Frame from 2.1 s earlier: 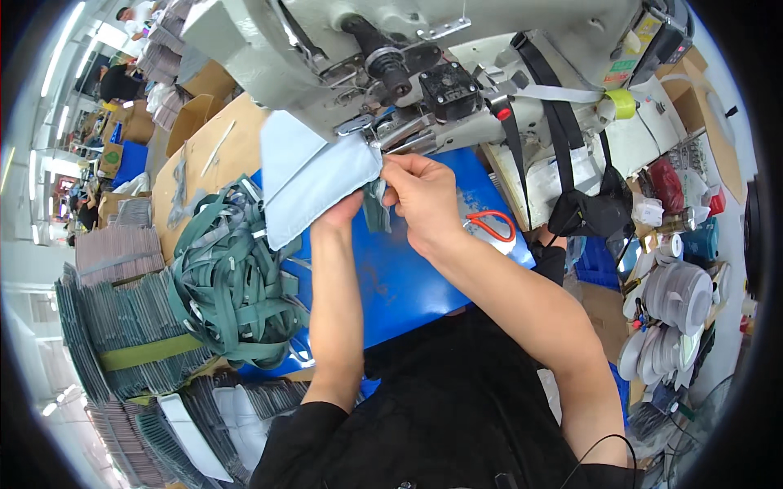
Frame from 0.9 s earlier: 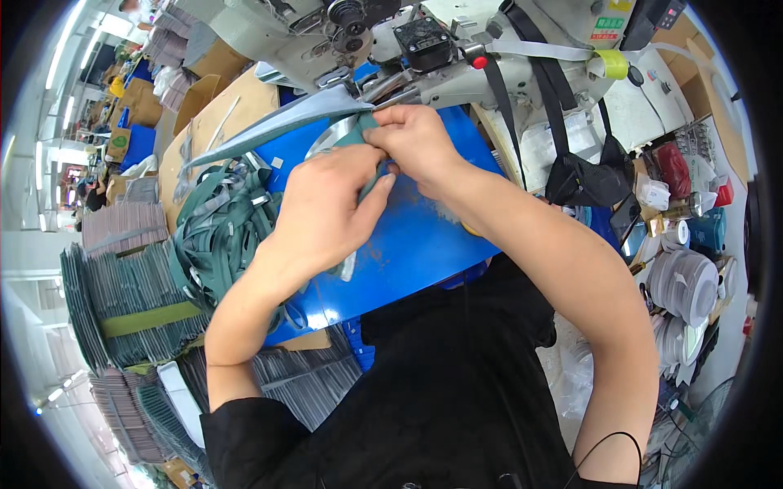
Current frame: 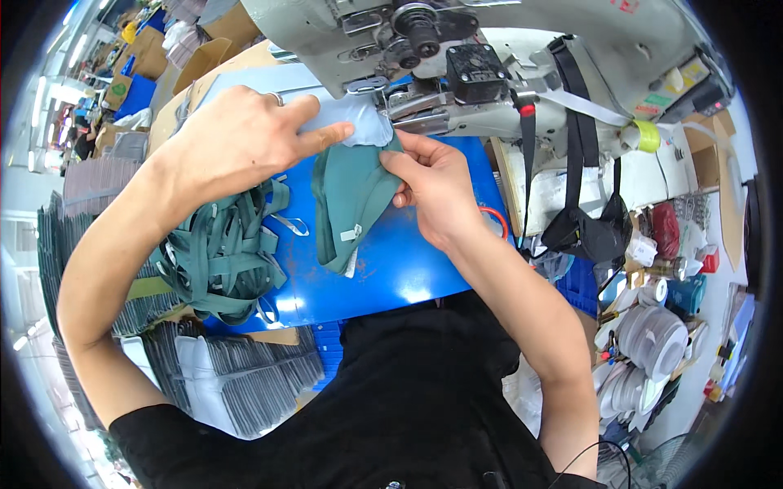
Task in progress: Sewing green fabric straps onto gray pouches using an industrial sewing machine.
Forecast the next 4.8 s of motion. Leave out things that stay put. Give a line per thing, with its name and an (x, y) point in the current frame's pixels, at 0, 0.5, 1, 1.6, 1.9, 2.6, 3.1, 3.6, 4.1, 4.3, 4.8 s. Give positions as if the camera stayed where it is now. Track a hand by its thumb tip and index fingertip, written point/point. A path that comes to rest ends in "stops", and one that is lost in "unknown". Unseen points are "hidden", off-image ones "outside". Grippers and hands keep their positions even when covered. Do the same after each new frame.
gray pouch with green zipper band: (330, 153) (297, 140) (303, 149) (347, 172) (333, 134) (325, 143) (315, 163) (327, 178) (320, 201) (296, 134) (307, 188)
left hand: (283, 139)/(350, 122) (336, 190)/(366, 135) (379, 162)/(378, 131) (391, 227)/(397, 220) (380, 183)/(386, 172) (366, 194)/(369, 143) (369, 205)/(369, 203) (276, 152)/(340, 124) (300, 163)/(355, 124) (322, 185)/(354, 134) (380, 193)/(381, 144)
right hand: (383, 153)/(377, 137) (387, 157)/(384, 138) (387, 160)/(384, 136) (406, 222)/(400, 200) (388, 176)/(382, 161) (381, 128)/(380, 129) (378, 155)/(386, 138) (383, 160)/(376, 138) (381, 144)/(378, 134) (384, 143)/(378, 131) (393, 169)/(388, 144)

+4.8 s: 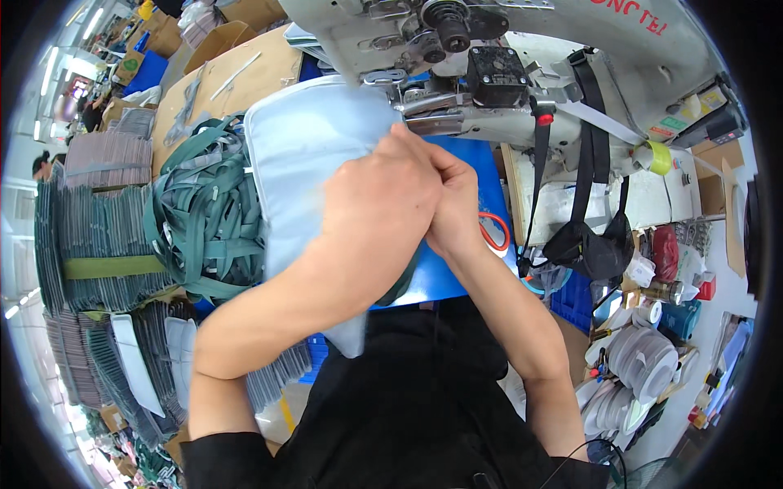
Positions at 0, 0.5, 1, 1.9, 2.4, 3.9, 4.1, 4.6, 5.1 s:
gray pouch with green zipper band: (312, 177) (373, 198) (339, 177) (336, 134) (330, 137) (375, 146) (342, 164) (277, 123) (302, 121)
left hand: (387, 189)/(392, 139) (428, 292)/(430, 252) (411, 267)/(422, 245) (291, 164)/(341, 118) (288, 158)/(354, 143) (392, 216)/(401, 162) (393, 227)/(414, 205) (375, 148)/(393, 130) (306, 163)/(363, 114)
right hand: (401, 166)/(398, 140) (438, 283)/(437, 253) (420, 244)/(411, 222) (382, 137)/(382, 131) (393, 163)/(395, 139) (431, 221)/(428, 191) (414, 222)/(408, 200) (390, 141)/(388, 127) (375, 138)/(384, 124)

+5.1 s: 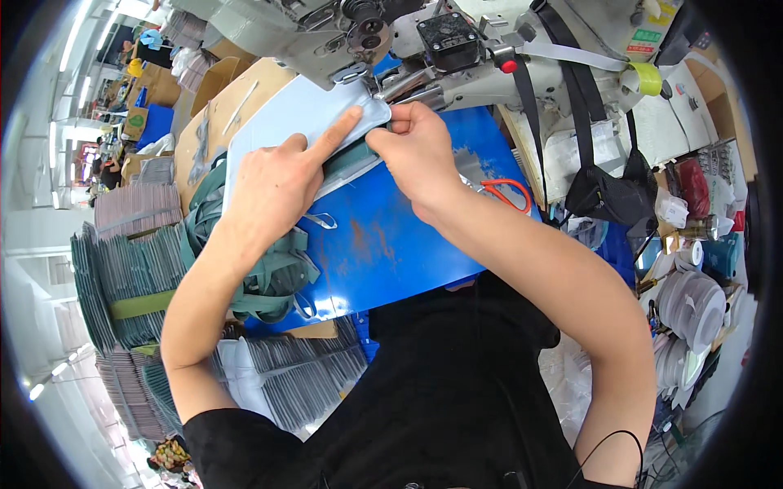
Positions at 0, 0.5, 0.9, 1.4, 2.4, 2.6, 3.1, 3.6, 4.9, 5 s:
gray pouch with green zipper band: (300, 132) (300, 114) (263, 117) (279, 183) (367, 181) (372, 201) (359, 198) (357, 195) (332, 132) (333, 132)
left hand: (313, 168)/(350, 112) (308, 150)/(357, 124) (333, 136)/(348, 112) (364, 163)/(372, 113) (322, 183)/(315, 172) (323, 217)/(319, 200) (303, 206)/(292, 186) (294, 214)/(285, 189) (280, 158)/(271, 137) (280, 158)/(271, 138)
right hand: (369, 131)/(375, 117) (386, 136)/(385, 121) (379, 125)/(384, 123) (385, 123)/(384, 122) (406, 188)/(409, 150) (412, 191)/(404, 151) (422, 141)/(408, 115) (464, 147)/(469, 130) unknown

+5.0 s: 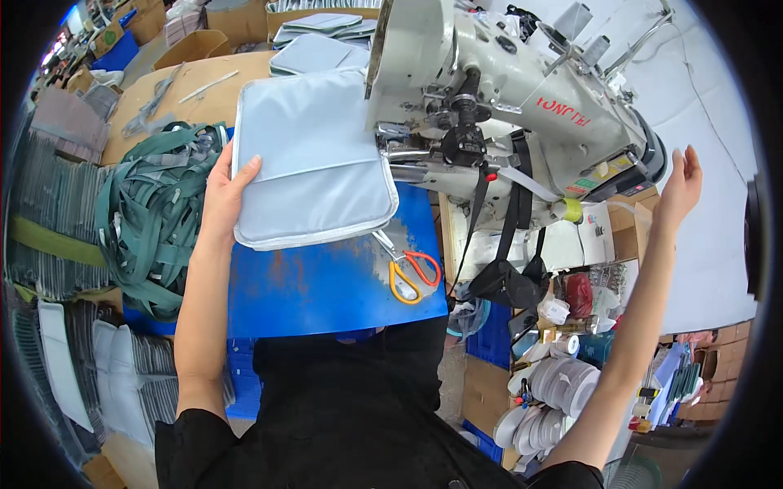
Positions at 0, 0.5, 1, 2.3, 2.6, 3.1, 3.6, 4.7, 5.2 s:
gray pouch with green zipper band: (313, 159) (277, 180) (248, 203) (301, 248) (292, 247) (308, 238) (329, 109) (320, 65) (320, 65)
red and yellow scissors: (405, 264) (405, 264) (401, 264) (388, 275) (388, 275) (388, 275) (395, 263) (409, 237) (385, 233)
left hand: (259, 158)/(253, 134) (236, 211)/(221, 186) (210, 246)/(192, 224) (249, 262)/(287, 243) (227, 251)/(238, 228) (223, 235)/(207, 187) (254, 65)/(251, 59) (377, 162)/(372, 159) (375, 153)/(371, 151)
right hand: (682, 150)/(686, 148) (639, 215)/(636, 207) (420, 292)/(422, 254) (377, 278)/(388, 245) (347, 247)/(348, 228) (373, 262)/(391, 215) (398, 296)/(410, 270) (401, 256)/(392, 221) (358, 249)/(378, 210)

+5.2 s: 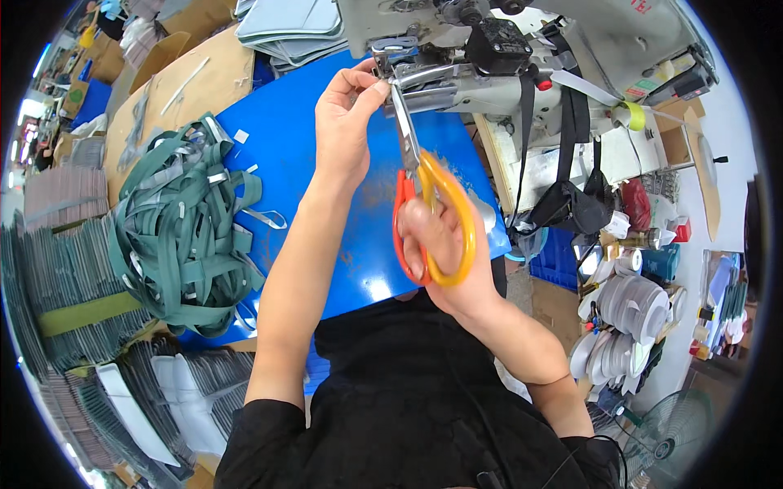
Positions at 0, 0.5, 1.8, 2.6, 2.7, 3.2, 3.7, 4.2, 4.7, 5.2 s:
red and yellow scissors: (422, 189) (412, 183) (448, 222) (441, 205) (440, 204) (444, 213) stops
green zipper strap loop: hidden hidden hidden (89, 232) (64, 237) (58, 272) (348, 227) (329, 240) (328, 232) (326, 221)
gray panel with mesh pocket: hidden hidden hidden hidden hidden hidden hidden (142, 302) (351, 305) (359, 279)
left hand: (381, 85)/(376, 85) (379, 87)/(376, 89) (304, 210)/(297, 197) (45, 261)/(50, 250) unknown
right hand: (392, 216)/(406, 154) (402, 188)/(402, 149) (455, 241)/(459, 210) (457, 241)/(455, 227) (454, 240)/(452, 224) (306, 253)/(301, 171) (412, 231)/(413, 202) (349, 224)/(333, 212) (388, 254)/(382, 247) (382, 251)/(397, 242)

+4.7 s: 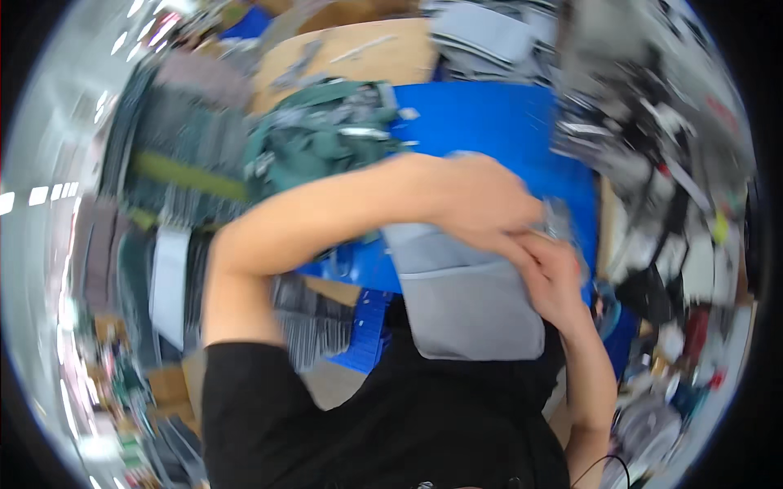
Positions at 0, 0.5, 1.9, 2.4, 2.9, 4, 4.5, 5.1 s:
green zipper strap loop: (476, 215) (490, 200) (505, 204) hidden hidden (541, 202) (540, 181) (548, 173)
gray panel with mesh pocket: (465, 281) (492, 257) (480, 243) (494, 194) (495, 184) (512, 102) (492, 71) (531, 177)
left hand: (520, 260)/(512, 221) (446, 188)/(436, 173) (462, 161)/(451, 152) (507, 91)/(516, 81) (509, 75)/(517, 58) (490, 130)/(544, 136) (512, 133)/(538, 125) (532, 230)/(557, 166)
right hand: (512, 254)/(509, 248) (516, 245)/(527, 245) (515, 240)/(517, 244) (546, 171)/(537, 179) (558, 154)/(547, 155) (547, 159)/(541, 147) (548, 156)/(541, 148) (546, 165)/(543, 145)

